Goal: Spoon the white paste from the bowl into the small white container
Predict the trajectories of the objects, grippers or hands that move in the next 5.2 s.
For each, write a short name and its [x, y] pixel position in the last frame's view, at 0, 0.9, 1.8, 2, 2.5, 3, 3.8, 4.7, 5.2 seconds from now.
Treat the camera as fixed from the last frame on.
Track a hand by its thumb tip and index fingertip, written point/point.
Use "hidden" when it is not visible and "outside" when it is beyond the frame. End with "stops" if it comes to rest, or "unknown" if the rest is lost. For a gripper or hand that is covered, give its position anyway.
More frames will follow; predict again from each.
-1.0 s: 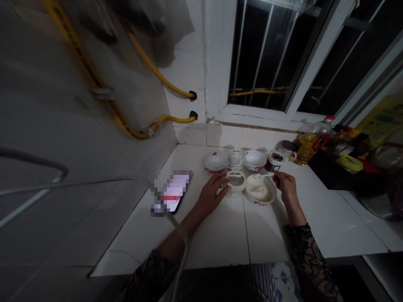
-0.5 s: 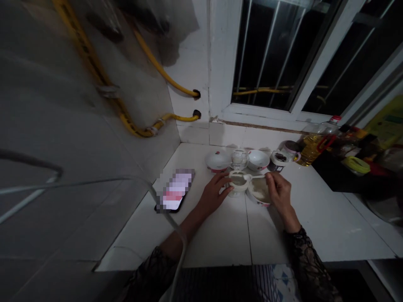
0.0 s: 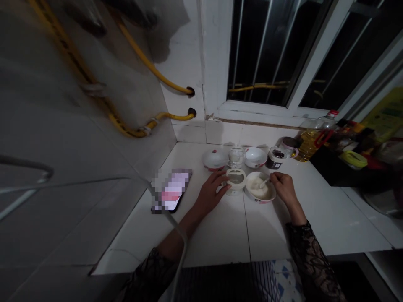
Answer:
small white plastic spoon: [264, 182] [265, 181] [243, 180] [258, 174] [260, 180] [264, 179] [249, 174] [258, 178] [263, 178]
right hand: [272, 174]/[271, 184] [275, 174]/[273, 182] [250, 180]/[248, 186] [271, 169]/[268, 178] [267, 173]/[266, 182] [274, 172]/[272, 180] [260, 169]/[258, 179] [266, 172]/[265, 180] [272, 171]/[269, 180]

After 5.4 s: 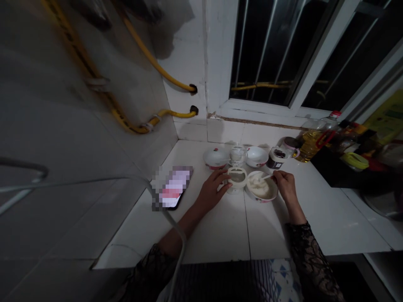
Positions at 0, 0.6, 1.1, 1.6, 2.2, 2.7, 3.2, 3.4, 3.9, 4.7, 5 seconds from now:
small white plastic spoon: [264, 178] [266, 178] [266, 174] [247, 177] [260, 177] [265, 178] [261, 173] [259, 171] [261, 174] [266, 179] [267, 179]
right hand: [273, 171]/[271, 179] [274, 172]/[273, 179] [273, 167]/[273, 176] [256, 178]/[253, 182] [267, 172]/[265, 179] [273, 170]/[271, 179] unknown

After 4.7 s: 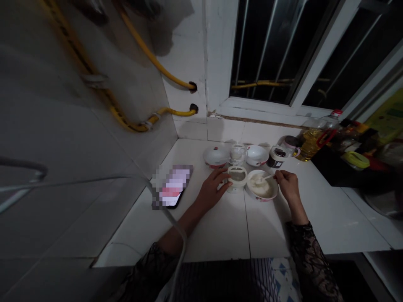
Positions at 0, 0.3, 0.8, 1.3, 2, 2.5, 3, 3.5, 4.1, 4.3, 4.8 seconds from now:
small white plastic spoon: [266, 178] [267, 177] [266, 174] [247, 175] [261, 176] [262, 176] [265, 172] [259, 173] [270, 182] [273, 180] [274, 178]
right hand: [276, 171]/[274, 179] [276, 171]/[275, 179] [274, 167]/[274, 176] [258, 175]/[254, 180] [268, 170]/[266, 178] [272, 170]/[270, 179] [274, 165]/[273, 175] [271, 168]/[267, 178] [279, 173]/[280, 182] [281, 173]/[280, 181] [284, 171]/[282, 179]

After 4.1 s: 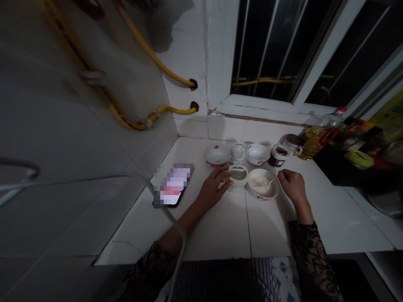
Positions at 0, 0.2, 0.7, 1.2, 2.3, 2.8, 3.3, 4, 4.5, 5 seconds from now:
small white plastic spoon: [271, 181] [274, 180] [276, 177] [252, 171] [265, 179] [270, 177] [268, 171] [269, 169] [265, 177] [270, 175]
right hand: [281, 172]/[282, 182] [283, 172]/[282, 180] [286, 171]/[284, 178] [262, 168]/[259, 177] [272, 172]/[271, 180] [278, 170]/[277, 178] [278, 165]/[277, 174] [279, 166]/[277, 174] [271, 170]/[269, 179] [277, 169]/[278, 177]

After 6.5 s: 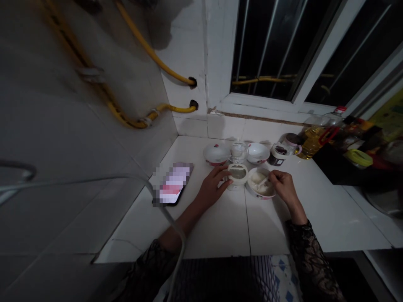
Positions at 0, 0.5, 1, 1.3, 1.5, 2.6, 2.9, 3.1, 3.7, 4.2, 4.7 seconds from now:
small white plastic spoon: [263, 181] [270, 177] [266, 170] [245, 176] [259, 170] [268, 175] [268, 174] [265, 169] [264, 170] [260, 179] [263, 180]
right hand: [270, 174]/[271, 184] [278, 170]/[278, 179] [275, 163]/[274, 173] [254, 175]/[252, 181] [272, 167]/[268, 176] [276, 169]/[275, 176] [277, 167]/[276, 175] [274, 161]/[273, 172] [276, 165]/[272, 175] [266, 172]/[267, 183] [269, 173]/[271, 183]

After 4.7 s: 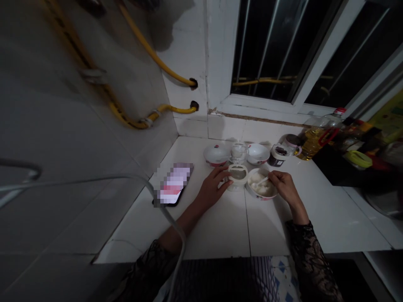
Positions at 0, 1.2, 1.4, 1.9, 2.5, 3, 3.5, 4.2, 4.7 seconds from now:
small white plastic spoon: [263, 180] [249, 175] [267, 174] [264, 178] [267, 173] [245, 175] [266, 173] [264, 177] [262, 179]
right hand: [269, 173]/[271, 183] [259, 174]/[258, 183] [277, 168]/[275, 178] [271, 171]/[271, 180] [276, 167]/[275, 175] [254, 175]/[251, 180] [275, 167]/[273, 176] [269, 170]/[269, 180] [268, 171]/[271, 182]

